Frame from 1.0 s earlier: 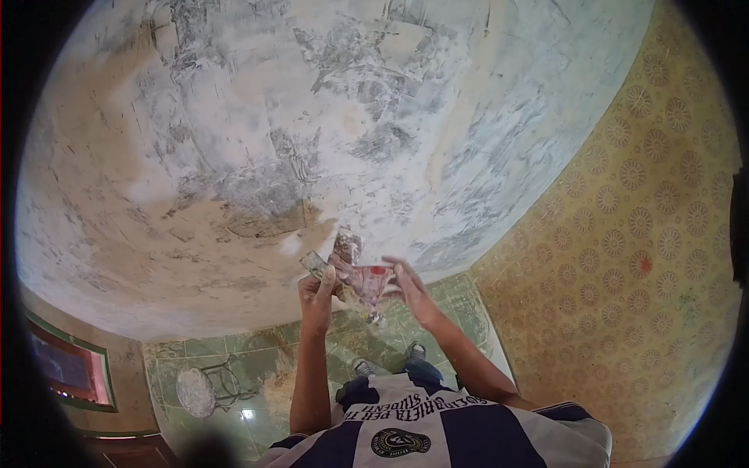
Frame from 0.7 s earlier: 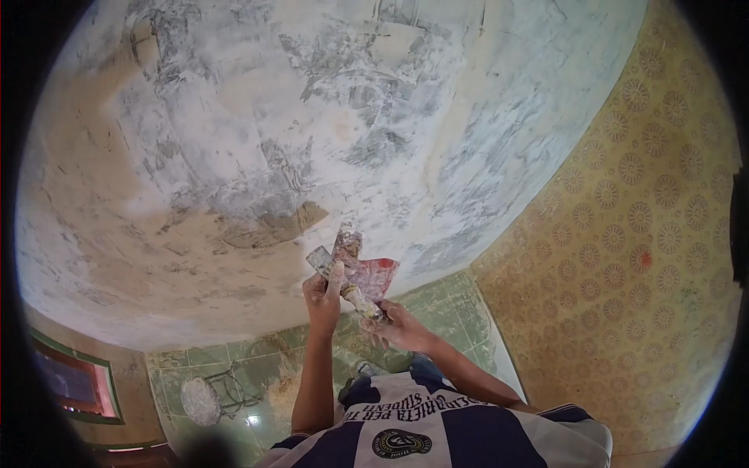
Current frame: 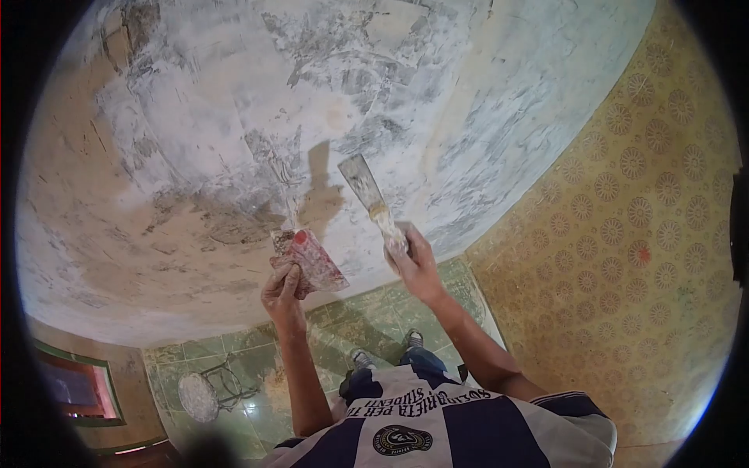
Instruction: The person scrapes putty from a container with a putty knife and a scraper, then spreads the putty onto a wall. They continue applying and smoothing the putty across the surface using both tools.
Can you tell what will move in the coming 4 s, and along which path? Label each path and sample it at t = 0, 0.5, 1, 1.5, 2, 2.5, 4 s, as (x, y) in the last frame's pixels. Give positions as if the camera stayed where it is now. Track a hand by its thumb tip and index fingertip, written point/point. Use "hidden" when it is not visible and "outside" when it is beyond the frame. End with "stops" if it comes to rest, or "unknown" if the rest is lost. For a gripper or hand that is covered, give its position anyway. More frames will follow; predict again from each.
narrow metal putty knife: (376, 206) (368, 167) (366, 162) (386, 229) (361, 238) (358, 160) (361, 156)
red and metal scrapers with putty: (308, 260) (321, 312) (323, 307) (327, 299) (348, 286) (332, 290) (327, 299)
left hand: (294, 270)/(293, 265) (309, 317)/(310, 313) (311, 312)/(312, 309) (317, 300)/(300, 285) (338, 292)/(325, 264) (320, 300)/(308, 275) (316, 307)/(305, 286)
right hand: (390, 242)/(386, 232) (375, 199)/(371, 189) (374, 192)/(369, 185) (376, 248)/(378, 241) (352, 263)/(352, 263) (362, 176)/(359, 193) (363, 173)/(361, 193)

